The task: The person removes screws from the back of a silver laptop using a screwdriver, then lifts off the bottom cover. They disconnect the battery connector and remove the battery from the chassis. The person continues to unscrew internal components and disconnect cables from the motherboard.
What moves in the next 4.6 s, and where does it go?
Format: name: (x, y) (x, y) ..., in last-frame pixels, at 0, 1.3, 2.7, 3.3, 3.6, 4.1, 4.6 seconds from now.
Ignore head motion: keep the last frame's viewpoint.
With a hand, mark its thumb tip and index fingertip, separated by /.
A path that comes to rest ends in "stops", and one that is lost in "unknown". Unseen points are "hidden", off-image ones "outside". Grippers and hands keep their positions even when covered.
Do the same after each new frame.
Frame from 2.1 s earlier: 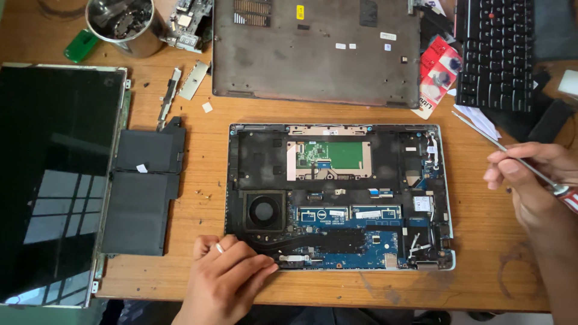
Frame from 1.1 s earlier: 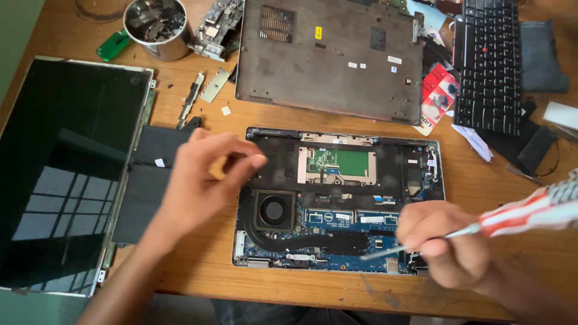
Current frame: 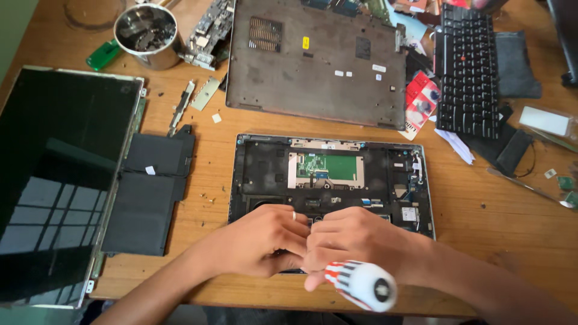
screwdriver with stars-and-stripes handle: (341, 274) (313, 305) (294, 286) (306, 295) (332, 286) (346, 266) (365, 260)
left hand: (302, 272)/(308, 263) (296, 303)/(288, 292) (306, 284)/(293, 273) (307, 277)/(302, 265) (310, 284)/(316, 267) (316, 277)/(314, 258) (297, 271)/(305, 257)
right hand: (308, 289)/(318, 269) (328, 314)/(307, 298) (307, 291)/(318, 271) (313, 292)/(305, 276) (316, 281)/(315, 271) (325, 272)/(321, 264) (338, 267)/(328, 263)

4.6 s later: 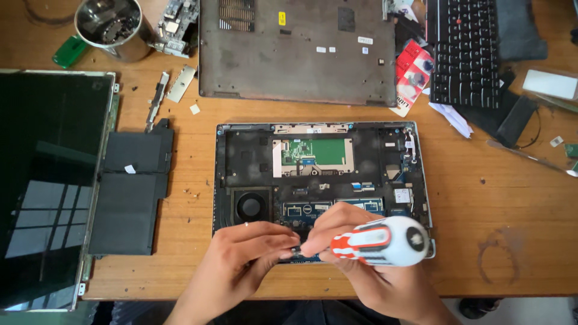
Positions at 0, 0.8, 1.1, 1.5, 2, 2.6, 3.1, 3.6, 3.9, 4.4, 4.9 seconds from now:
screwdriver with stars-and-stripes handle: (350, 245) (436, 260) (330, 240) (277, 245) (259, 245) (250, 319) (253, 300) (266, 268) (276, 278) (252, 278) (293, 210)
left hand: (285, 256)/(293, 242) (189, 242)/(191, 229) (188, 244)/(192, 229) (212, 256)/(218, 240) (270, 253)/(267, 244) (271, 268)/(265, 259) (267, 261)/(260, 258) (262, 259)/(261, 251) (264, 268)/(257, 246) (268, 267)/(265, 252) (247, 239)/(249, 227)
right hand: (322, 253)/(312, 249) (381, 259)/(382, 257) (311, 246)/(310, 239) (284, 245)/(270, 244) (276, 242)/(259, 245) (273, 297)/(256, 302) (264, 271)/(268, 266) (280, 248)/(269, 252) (276, 260)/(262, 267) (270, 263)/(248, 260) (279, 232)/(264, 219)

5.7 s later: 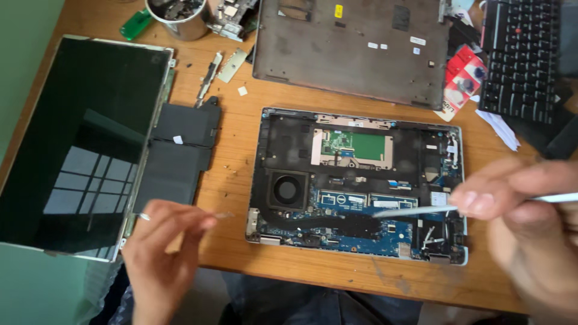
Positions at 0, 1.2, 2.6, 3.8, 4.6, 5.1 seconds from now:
screwdriver with stars-and-stripes handle: (546, 200) (505, 188) (491, 194) stops
small silver connector bracket: (221, 215) (239, 218) stops
left hand: (209, 217)/(207, 214) (304, 252)/(309, 228) (294, 256)/(299, 243) (329, 265)/(330, 252) (322, 262)/(326, 240) (300, 272)/(314, 241)
right hand: (522, 214)/(516, 184) (516, 210)/(522, 209) (371, 262)/(376, 252) (339, 257)/(343, 249) (339, 256)/(342, 248) (357, 293)/(361, 283)

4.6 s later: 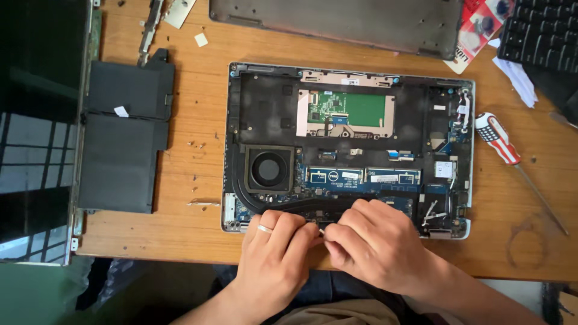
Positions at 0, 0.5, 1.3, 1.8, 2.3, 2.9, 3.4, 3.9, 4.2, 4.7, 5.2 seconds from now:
black display cable: hidden (316, 231) (304, 232) (304, 232) (305, 234) (308, 233) (302, 239) (295, 245) (291, 249) (279, 255) (276, 244)
left hand: (311, 245)/(315, 223) (286, 258)/(301, 227) (291, 241)/(288, 228) (288, 236)/(289, 225) (284, 242)/(290, 230) (300, 246)/(299, 228) (303, 234)/(298, 224) (287, 235)/(294, 226) (275, 251)/(281, 245) (280, 280)/(281, 271) (284, 267)/(277, 265)
right hand: (331, 239)/(334, 233) (350, 279)/(356, 271) (315, 247)/(322, 234) (317, 241)/(323, 238) (317, 243)/(323, 239) (311, 241)/(318, 226) (313, 232)/(314, 226) (310, 228)/(314, 227) (375, 224)/(369, 219) (384, 252)/(385, 245) (543, 220)/(541, 217)

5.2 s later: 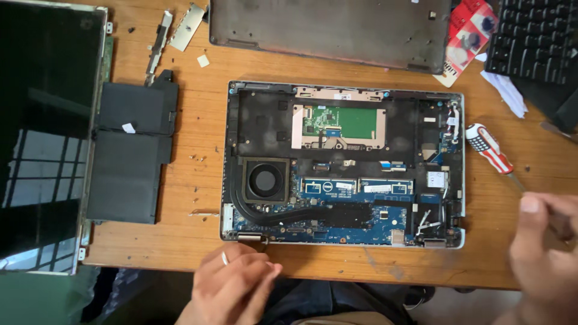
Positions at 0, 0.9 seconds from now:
screwdriver with stars-and-stripes handle: (505, 168) (548, 154)
black display cable: (266, 247) (246, 253)
left hand: (276, 269)/(267, 267) (255, 245)/(241, 244)
right hand: (528, 214)/(526, 211) (526, 165)/(545, 149)

